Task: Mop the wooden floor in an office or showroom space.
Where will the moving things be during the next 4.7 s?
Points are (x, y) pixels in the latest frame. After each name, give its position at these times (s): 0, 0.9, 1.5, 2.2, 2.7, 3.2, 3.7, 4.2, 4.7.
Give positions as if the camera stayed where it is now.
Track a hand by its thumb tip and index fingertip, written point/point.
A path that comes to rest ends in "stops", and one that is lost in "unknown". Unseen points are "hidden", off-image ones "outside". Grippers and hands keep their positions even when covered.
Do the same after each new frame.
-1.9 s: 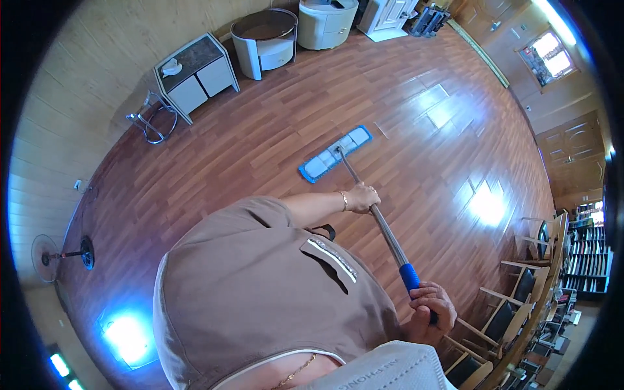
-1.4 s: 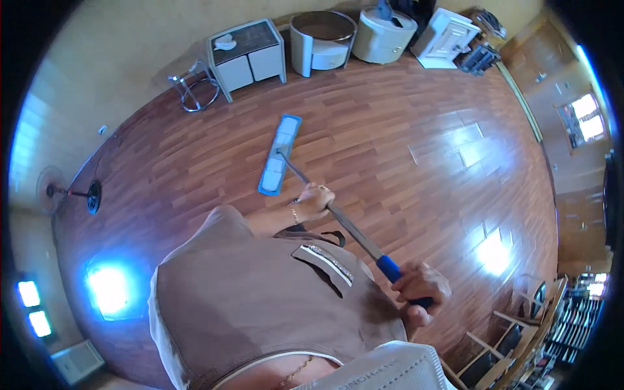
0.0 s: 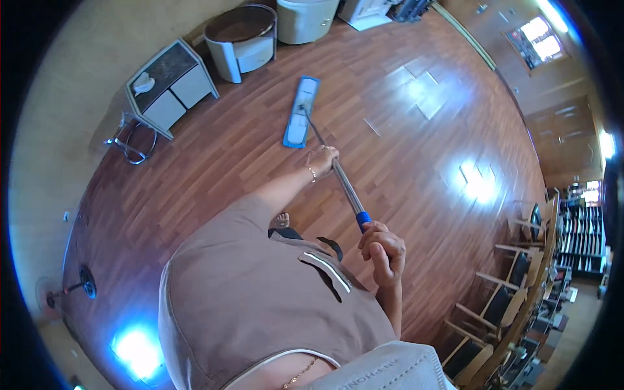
blue flat mop with metal handle: (321, 140) (392, 287) (263, 215) (131, 276) (144, 307) (195, 293) (212, 286) (239, 258) (312, 300)
left hand: (339, 164)/(333, 161) (393, 311)/(393, 308) (309, 217)/(310, 215) (168, 255)/(166, 261) (186, 279)/(184, 282) (261, 262)/(252, 262) (152, 334)/(149, 304) (168, 370)/(159, 366) (262, 356)/(258, 351)
right hand: (373, 243)/(366, 254) outside (380, 351)/(378, 342) (171, 312)/(175, 310) (187, 349)/(196, 346) outside (211, 301)/(208, 291) (230, 247)/(234, 245) (315, 272)/(320, 271)

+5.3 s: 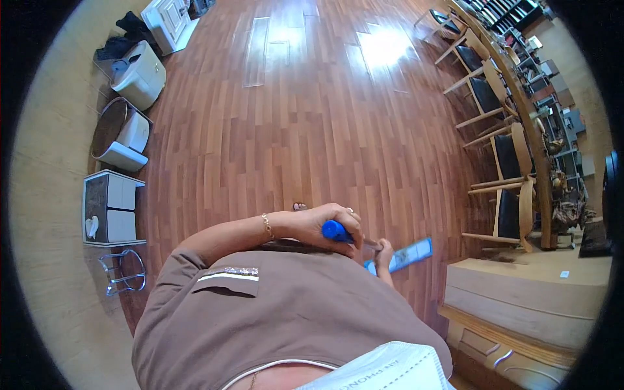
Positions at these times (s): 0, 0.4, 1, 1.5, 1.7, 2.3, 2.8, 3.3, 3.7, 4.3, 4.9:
blue flat mop with metal handle: (371, 243) (380, 199) (316, 121) (225, 163) (219, 186) (213, 192) (224, 168) (177, 163) (138, 175) (123, 211) (140, 248)
left hand: (350, 259)/(356, 251) (366, 191)/(365, 182) (309, 131)/(302, 125) (277, 143)/(258, 141) (306, 152)/(277, 154) (235, 239)/(208, 235) (198, 217)/(193, 214) (156, 185)/(148, 186) (120, 153)/(110, 161) (134, 151)/(127, 162) (161, 193)/(158, 200)
right hand: (374, 242)/(378, 247) (380, 201)/(383, 209) (317, 133)/(320, 129) (229, 187)/(232, 178) (232, 216)/(232, 205) (231, 199)/(232, 191) (243, 164)/(241, 154) (201, 162)/(197, 155) (165, 185)/(162, 180) (101, 109)/(89, 124) (103, 122)/(90, 126)

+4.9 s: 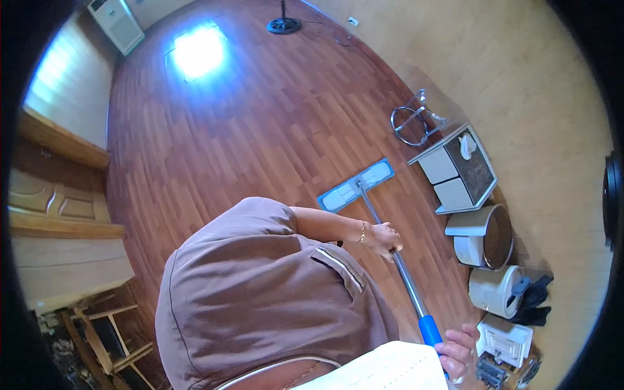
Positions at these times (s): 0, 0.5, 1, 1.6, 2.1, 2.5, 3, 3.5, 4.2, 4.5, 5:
blue flat mop with metal handle: (377, 220) (268, 182) (194, 205) (230, 162) (353, 124) (353, 92) (258, 73) (276, 50) (394, 58) (396, 58) (343, 22)
left hand: (389, 264)/(391, 253) (310, 207)/(307, 202) (236, 209)/(232, 208) (285, 194)/(282, 188) (378, 169)/(376, 163) (372, 130)/(373, 126) (285, 100)/(279, 100) (298, 86)/(296, 84) (412, 102)/(411, 101) (415, 90)/(414, 89) (360, 52)/(358, 49)
right hand: (432, 364)/(445, 359) (391, 289)/(399, 269) (276, 189)/(271, 186) (384, 245)/(342, 197) (408, 205)/(411, 199) (438, 131)/(434, 132) (345, 43)/(338, 55) (365, 23)/(360, 29) (464, 62)/(459, 59) (475, 92)/(471, 84) (392, 14)/(395, 18)

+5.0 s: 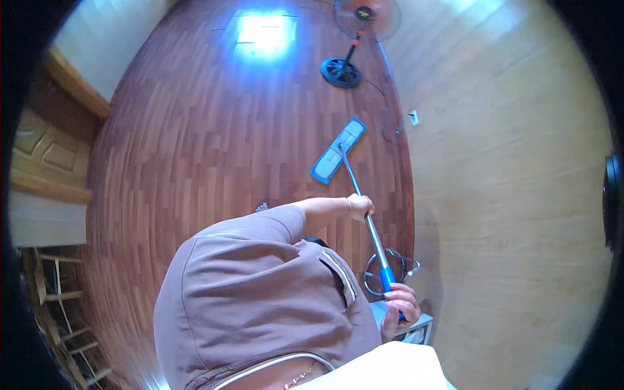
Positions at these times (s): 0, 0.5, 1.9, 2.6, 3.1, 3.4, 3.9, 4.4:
blue flat mop with metal handle: (357, 189) (271, 182) (243, 139) (310, 63) (266, 61) (231, 80) (187, 133) (201, 138)
left hand: (362, 219)/(363, 214) (306, 194)/(307, 189) (297, 151)/(295, 147) (337, 86)/(338, 84) (298, 76)/(299, 73) (272, 79)/(268, 78) (220, 122)/(216, 126) (221, 139)/(220, 144)
right hand: (390, 304)/(391, 304) (395, 279)/(386, 273) (400, 95)/(388, 106) (362, 72)/(361, 74) (324, 57)/(326, 56) (308, 35)/(308, 40) (252, 45)/(247, 52) (247, 58)/(250, 62)

